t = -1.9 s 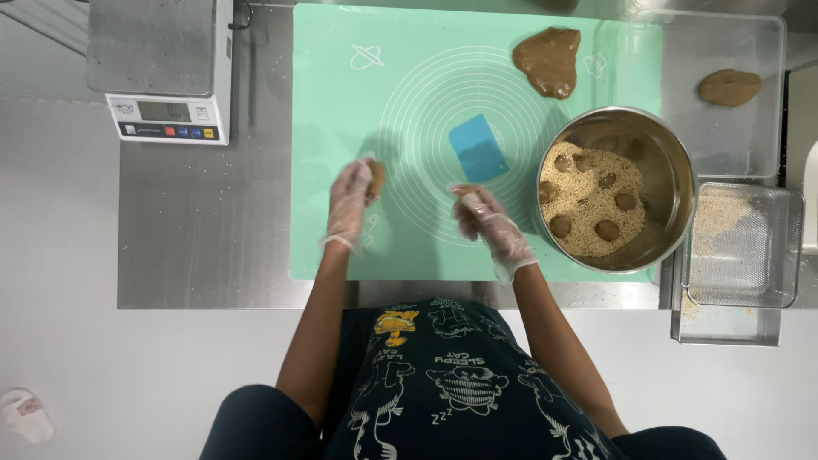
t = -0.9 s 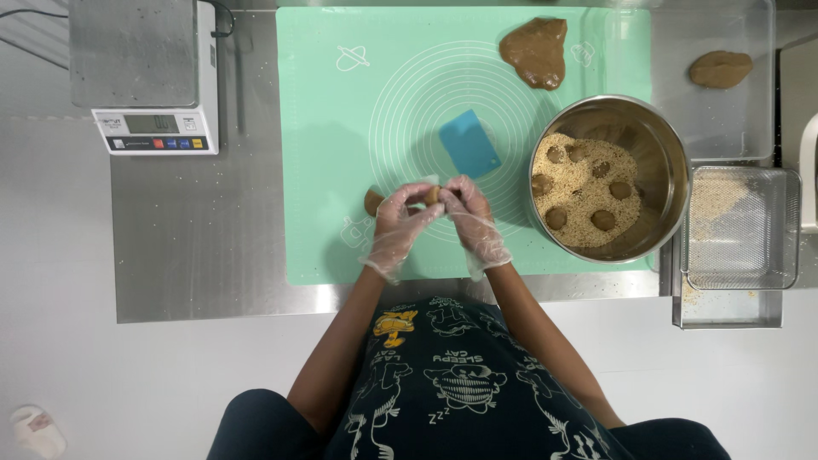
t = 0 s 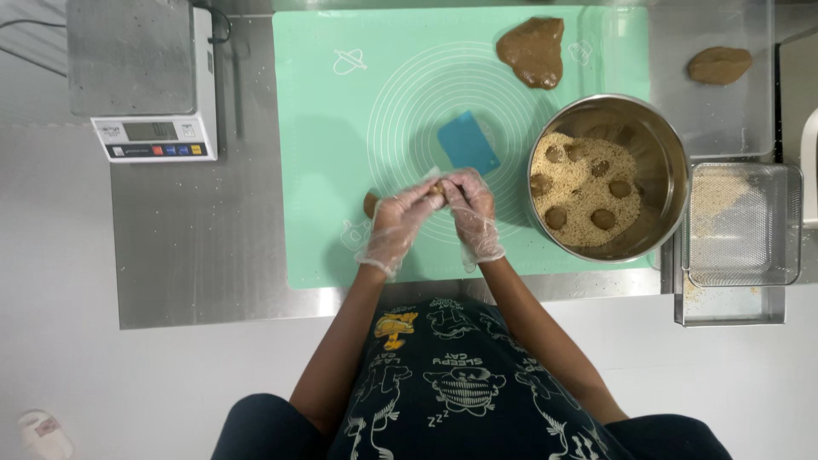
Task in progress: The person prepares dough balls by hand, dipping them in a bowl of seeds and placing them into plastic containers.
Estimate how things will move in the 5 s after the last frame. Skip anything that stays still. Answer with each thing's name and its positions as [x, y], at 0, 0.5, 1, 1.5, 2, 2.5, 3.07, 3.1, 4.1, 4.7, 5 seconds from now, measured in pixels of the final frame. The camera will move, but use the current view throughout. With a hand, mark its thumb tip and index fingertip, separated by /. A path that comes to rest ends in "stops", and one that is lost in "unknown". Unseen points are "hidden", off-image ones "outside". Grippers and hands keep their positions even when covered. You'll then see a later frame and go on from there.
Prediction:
small brown dough piece: [437, 190] [427, 192] [430, 180] [438, 188] [447, 215] [506, 197] [569, 178] [568, 177] hidden hidden hidden
brown dough piece: [371, 203] [371, 203] [371, 203] [371, 203] [371, 203] [378, 207] [385, 212] [385, 211] [447, 190] [469, 189] [462, 198]
left hand: [433, 200]/[433, 182] [420, 176]/[420, 167] [421, 174]/[429, 164] [434, 173]/[434, 174] [446, 199]/[444, 183] [413, 180]/[412, 169] [391, 222]/[384, 194] [391, 223]/[385, 194] [432, 191]/[432, 180] [459, 199]/[459, 178] [450, 184]/[460, 183]
right hand: [442, 183]/[438, 181] [439, 191]/[434, 181] [430, 194]/[431, 177] [447, 187]/[449, 181] [449, 196]/[453, 163] [602, 197]/[577, 167] [557, 177]/[560, 176] [561, 178]/[560, 178] [565, 200]/[577, 171] [468, 198]/[474, 179] [482, 188]/[465, 193]

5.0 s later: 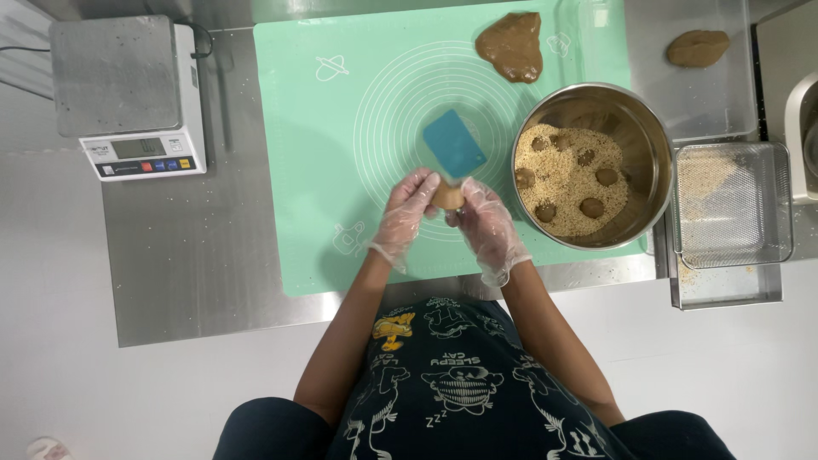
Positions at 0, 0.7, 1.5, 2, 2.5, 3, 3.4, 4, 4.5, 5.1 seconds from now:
steel bowl of sesame seeds: [593, 167] [593, 167] [593, 167] [593, 167] [593, 167] [593, 167] [593, 167] [556, 153] [567, 139] [499, 181]
brown dough piece: [446, 195] [440, 192] [432, 187] [435, 195] [473, 200] [513, 206] [550, 211] [550, 190] [550, 190] hidden
left hand: [435, 183]/[445, 182] [439, 197]/[441, 175] [434, 196]/[429, 177] [427, 175]/[427, 172] [456, 207]/[459, 189] [468, 210]/[445, 150] [531, 226]/[543, 193] [499, 163]/[499, 165] [482, 134]/[475, 98] [411, 184]/[398, 149]
right hand: [466, 184]/[451, 191] [444, 184]/[425, 184] [435, 184]/[447, 162] [437, 186]/[440, 183] [468, 160]/[441, 141] [468, 206]/[453, 177] [568, 195]/[547, 172] [557, 168]/[559, 168] [618, 148]/[629, 114] [561, 176]/[569, 131]

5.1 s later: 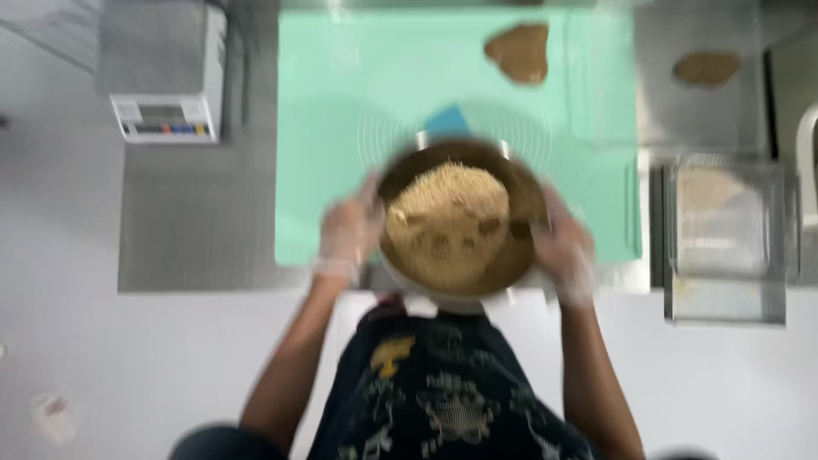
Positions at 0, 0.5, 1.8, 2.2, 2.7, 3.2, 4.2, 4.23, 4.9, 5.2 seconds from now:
steel bowl of sesame seeds: [459, 220] [415, 239] [424, 253] [440, 214] [429, 219] [437, 215] [437, 215] [437, 215] [437, 215] [456, 213]
left hand: [379, 210]/[370, 172] [340, 223]/[332, 182] [351, 209]/[343, 174] [374, 205]/[372, 168] [371, 203]/[365, 164] [411, 232]/[422, 196] [426, 251]/[431, 217] [426, 251]/[433, 218] [430, 194]/[434, 189] [443, 174]/[436, 178]
right hand: [531, 216]/[544, 170] [501, 230]/[499, 197] [507, 244]/[519, 205] [521, 252]/[538, 212] [517, 223]/[522, 195] [454, 238]/[432, 192] [444, 262]/[443, 216] [443, 263]/[440, 222] [463, 198]/[433, 177] [433, 213]/[443, 198]

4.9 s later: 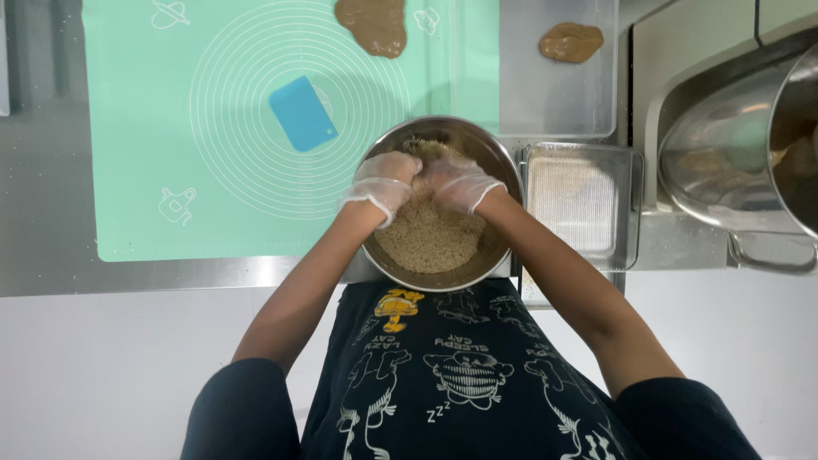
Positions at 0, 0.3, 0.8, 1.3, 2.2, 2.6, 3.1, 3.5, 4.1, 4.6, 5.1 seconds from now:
steel bowl of sesame seeds: [438, 204] [448, 205] [440, 196] [451, 193] [456, 192] [450, 193] [431, 194] [437, 189] [440, 193] stops
bunch of sesame-coated dough balls: hidden hidden hidden hidden hidden [431, 248] [594, 168] [583, 180] stops
bunch of sesame-coated dough balls: hidden hidden hidden hidden hidden hidden hidden hidden [424, 233] [427, 246] [430, 259]
left hand: [410, 182]/[413, 178] [428, 163]/[419, 166] [425, 155]/[419, 155] [416, 150]/[415, 148] [417, 150]/[417, 146] [417, 152]/[415, 151] [407, 157]/[403, 157] [413, 155]/[410, 153] [414, 156]/[411, 152] [417, 157]/[412, 156] [421, 163]/[415, 160]
right hand: [445, 188]/[414, 165] [414, 202]/[423, 187] [424, 266]/[402, 219] [421, 269]/[425, 254] [408, 261]/[425, 267] [405, 253]/[410, 244] [576, 168]/[580, 170] [477, 179]/[481, 185] [410, 258]/[412, 238] [422, 248]/[423, 252] [421, 282]/[415, 261]

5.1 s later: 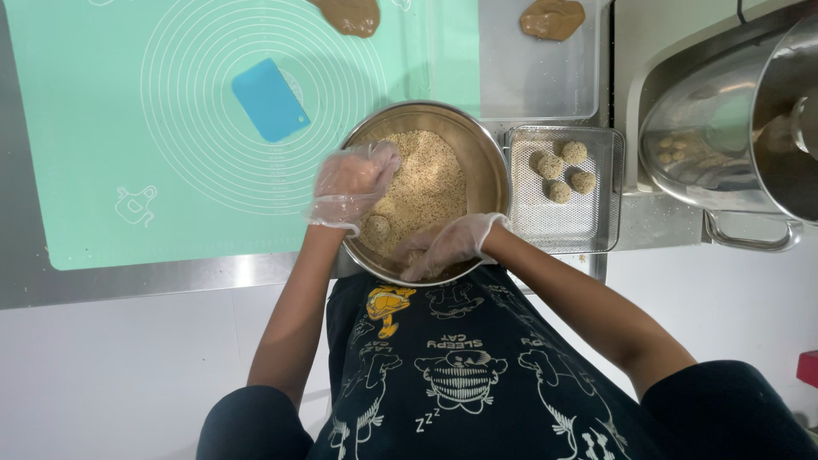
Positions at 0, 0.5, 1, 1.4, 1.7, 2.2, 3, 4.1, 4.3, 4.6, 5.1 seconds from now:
steel bowl of sesame seeds: [423, 194] [423, 193] [424, 194] [421, 198] [416, 193] [405, 192] [393, 192] [397, 182] [400, 182] [400, 184] [399, 177]
bunch of sesame-coated dough balls: [413, 259] [412, 255] [379, 245] [377, 250] [393, 251] [532, 210] [501, 185] stops
left hand: [395, 160]/[389, 157] [394, 161]/[387, 159] [396, 162]/[390, 159] [396, 160]/[391, 157] [392, 158]/[387, 158] [381, 164]/[376, 161] [383, 154]/[382, 145] [380, 154]/[377, 150] [379, 154]/[377, 149] [381, 153]/[377, 150] [371, 149]/[368, 145]
right hand: [406, 283]/[397, 261] [414, 274]/[404, 260] [374, 252]/[368, 224] [367, 263]/[366, 248] [374, 272]/[382, 262] [527, 196]/[491, 189] [376, 257]/[378, 240] [394, 260]/[405, 260] [396, 266]/[408, 266] [400, 248]/[413, 248] [540, 181]/[544, 175]

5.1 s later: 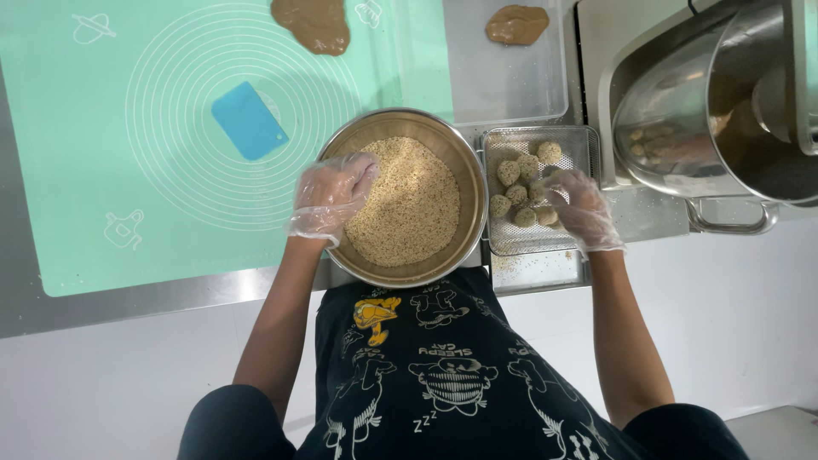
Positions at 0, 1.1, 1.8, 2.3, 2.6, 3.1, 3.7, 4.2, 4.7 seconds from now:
steel bowl of sesame seeds: [401, 198] [382, 213] [361, 215] [367, 215] [374, 208] [345, 214] stops
pair of sesame-coated dough balls: [551, 212] [532, 233] stops
sesame-coated dough ball: hidden hidden [405, 221] [415, 224] [433, 206] [436, 189] [400, 193] [402, 197] [393, 194]
left hand: [374, 167]/[372, 164] [383, 166]/[381, 161] [386, 165]/[381, 162] [392, 167]/[387, 161] [393, 167]/[391, 164] [429, 214]/[435, 180] [395, 188]/[414, 195] [396, 197]/[405, 179] [389, 191]/[401, 168]
right hand: [542, 194]/[545, 188] [381, 219]/[391, 205] [405, 231]/[394, 231] [399, 240]/[384, 226] [435, 201]/[441, 207] [433, 209]/[440, 178] [398, 200]/[407, 184] [413, 178]/[419, 178] [395, 188]/[401, 193]

